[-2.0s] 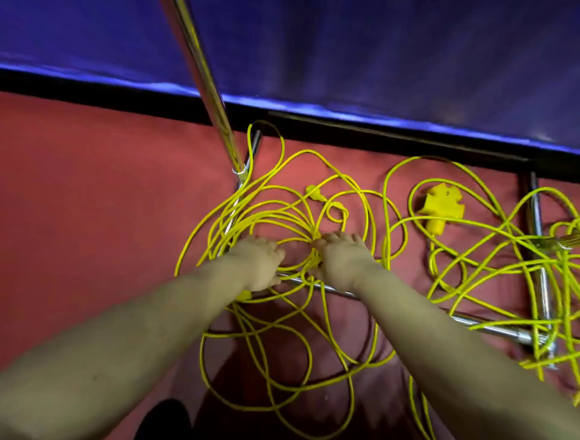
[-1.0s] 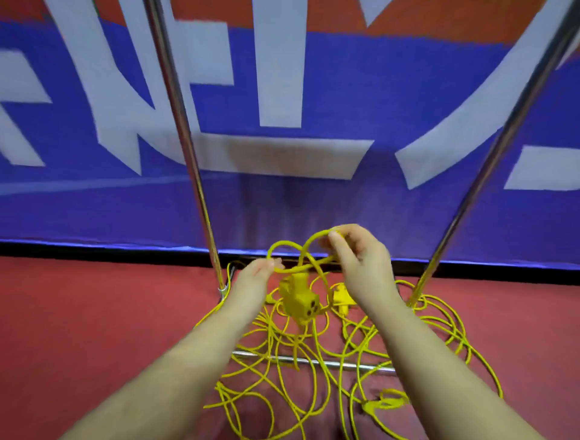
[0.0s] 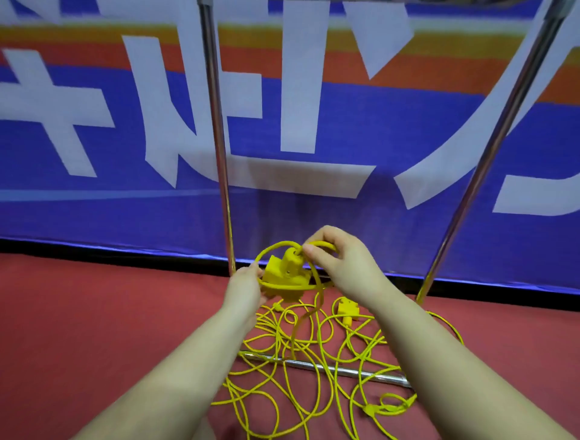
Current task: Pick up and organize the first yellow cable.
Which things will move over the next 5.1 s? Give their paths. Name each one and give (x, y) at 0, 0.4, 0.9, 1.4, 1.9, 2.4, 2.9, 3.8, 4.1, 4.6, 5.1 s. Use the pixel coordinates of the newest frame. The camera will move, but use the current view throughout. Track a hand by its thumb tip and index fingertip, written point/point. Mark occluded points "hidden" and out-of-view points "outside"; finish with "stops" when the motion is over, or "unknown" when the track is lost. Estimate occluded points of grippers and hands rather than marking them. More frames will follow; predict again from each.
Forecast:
yellow extension cable with multi-socket head: (290, 304) (321, 312) (328, 308) (295, 312) (322, 324) (299, 325) (313, 330) (323, 325) (336, 340) (324, 337) (320, 330)
left hand: (258, 263)/(268, 272) (282, 283)/(287, 279) (343, 282)/(338, 275) (273, 254)/(276, 258) (333, 283)/(334, 296) (291, 262)/(285, 277) (289, 279)/(279, 295) (328, 292)/(336, 281) (343, 297)/(360, 325) (335, 311)/(333, 317) (329, 289)/(333, 291)
right hand: (302, 245)/(304, 250) (374, 264)/(366, 266) (375, 266)/(363, 270) (361, 280)/(354, 285) (350, 273)/(348, 287) (361, 301)/(365, 310) (401, 289)/(411, 306) (346, 286)/(341, 281) (359, 281)/(362, 279) (404, 278)/(408, 272) (399, 270)/(394, 269)

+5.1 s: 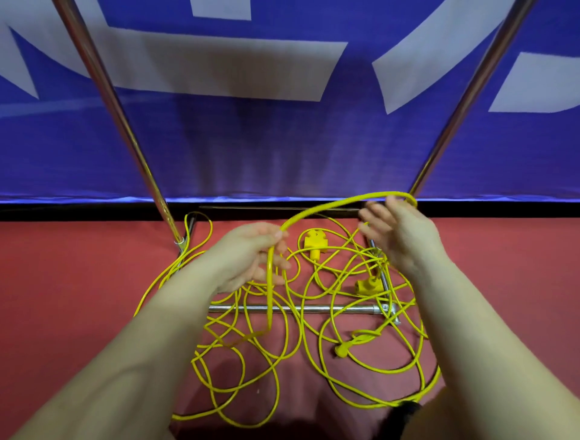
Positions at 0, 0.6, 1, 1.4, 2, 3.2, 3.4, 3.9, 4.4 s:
left hand: (285, 234)/(291, 237) (298, 244)/(311, 265) (277, 223)/(287, 228) (303, 261)/(316, 261) (292, 233)/(304, 233) (276, 220)/(288, 228) (261, 209)/(265, 207) (298, 250)/(310, 272) (270, 212)/(279, 213)
right hand: (383, 197)/(374, 196) (345, 200)/(341, 203) (297, 261)/(293, 252) (348, 209)/(347, 201) (321, 226)/(312, 220) (293, 281)/(287, 271) (284, 284)/(289, 269) (345, 210)/(342, 212) (285, 288)/(278, 286)

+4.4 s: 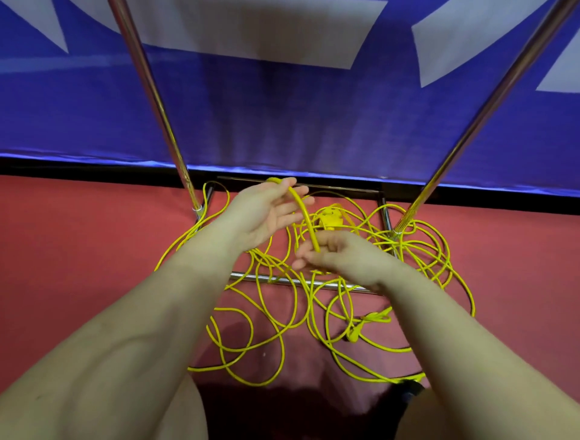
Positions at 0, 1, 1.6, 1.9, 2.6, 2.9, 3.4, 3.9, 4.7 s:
yellow extension cable with multi-socket head: (295, 259) (300, 257) (298, 260) (295, 263) (306, 264) (307, 268) (311, 264) (304, 266) (303, 267)
left hand: (290, 178)/(299, 180) (306, 236)/(306, 249) (317, 229)/(326, 238) (308, 233)/(317, 232) (313, 240)/(319, 241) (299, 194)/(309, 188) (305, 199)/(317, 206) (318, 255)/(327, 265) (312, 214)/(321, 217)
right hand: (299, 255)/(292, 253) (376, 177)/(366, 172) (349, 196)/(343, 187) (352, 187)/(345, 185) (356, 188)/(349, 187) (312, 244)/(304, 245) (325, 221)/(319, 217) (387, 176)/(378, 175) (329, 216)/(328, 200)

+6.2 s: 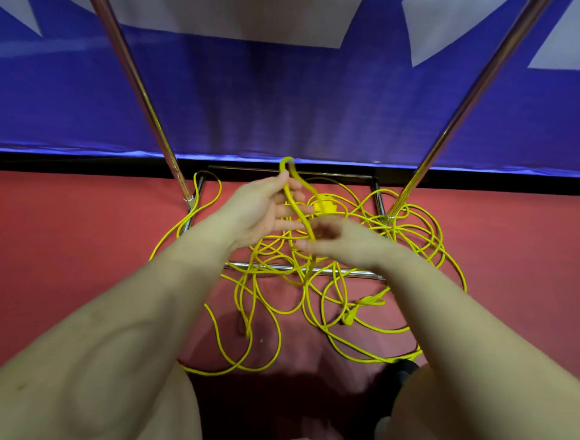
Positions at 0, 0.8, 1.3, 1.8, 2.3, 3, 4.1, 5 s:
left hand: (289, 173)/(302, 186) (289, 182)/(305, 186) (317, 235)/(326, 248) (286, 190)/(291, 176) (297, 196)/(306, 196) (300, 201)/(307, 196) (313, 219)/(325, 206) (308, 212)/(315, 212)
right hand: (295, 241)/(296, 234) (295, 249)/(291, 246) (355, 173)/(347, 171) (299, 229)/(294, 225) (328, 188)/(320, 193) (326, 189)/(324, 186) (340, 184)/(336, 180) (331, 180)/(331, 187)

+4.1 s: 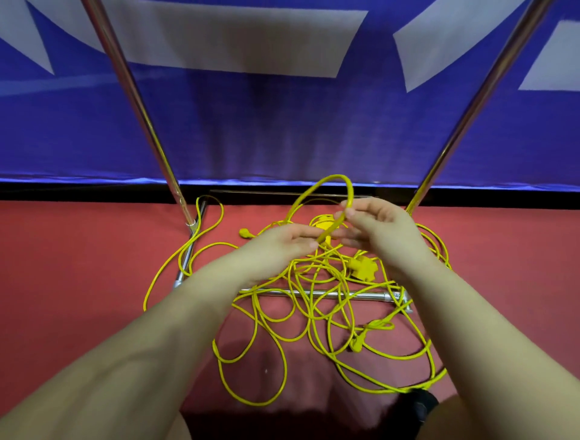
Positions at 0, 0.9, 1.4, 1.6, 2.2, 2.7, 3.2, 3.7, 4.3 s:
yellow extension cable with multi-socket head: (306, 270) (299, 271) (302, 270) (305, 271) (309, 276) (306, 278) (305, 278) (305, 279) (305, 288)
left hand: (317, 243)/(328, 229) (311, 236)/(318, 235) (292, 192)/(301, 200) (276, 184)/(292, 185) (293, 203)/(304, 214) (312, 243)/(319, 251) (316, 238)/(327, 235) (305, 225)/(316, 227) (310, 245)/(320, 253)
right hand: (343, 207)/(338, 204) (334, 203)/(334, 210) (307, 267)/(306, 236) (309, 252)/(306, 256) (296, 284)/(297, 282) (358, 188)/(347, 183) (329, 224)/(334, 229) (299, 288)/(298, 266) (366, 217)/(355, 214)

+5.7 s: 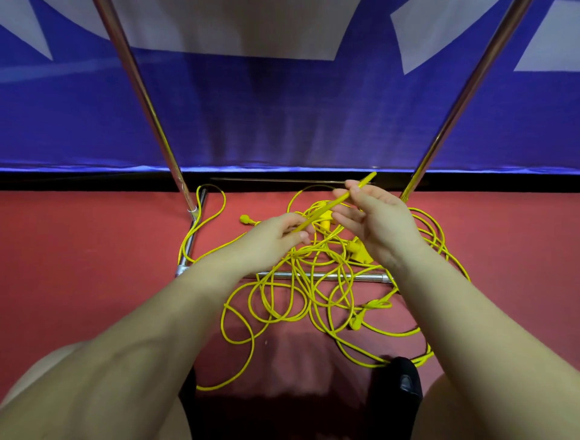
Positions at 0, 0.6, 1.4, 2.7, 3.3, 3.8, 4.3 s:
yellow extension cable with multi-socket head: (304, 259) (271, 246) (237, 239) (231, 246) (235, 249) (238, 254) (232, 258)
left hand: (307, 230)/(313, 229) (267, 193)/(280, 194) (186, 252)/(182, 260) (166, 274)/(168, 274) (183, 267)/(184, 264) (178, 264)/(183, 267) (145, 282)/(154, 280)
right hand: (349, 184)/(344, 184) (250, 256)/(249, 239) (222, 207)/(223, 213) (212, 229)/(218, 226) (206, 256)/(219, 258) (201, 260)/(210, 261) (216, 269)/(209, 272)

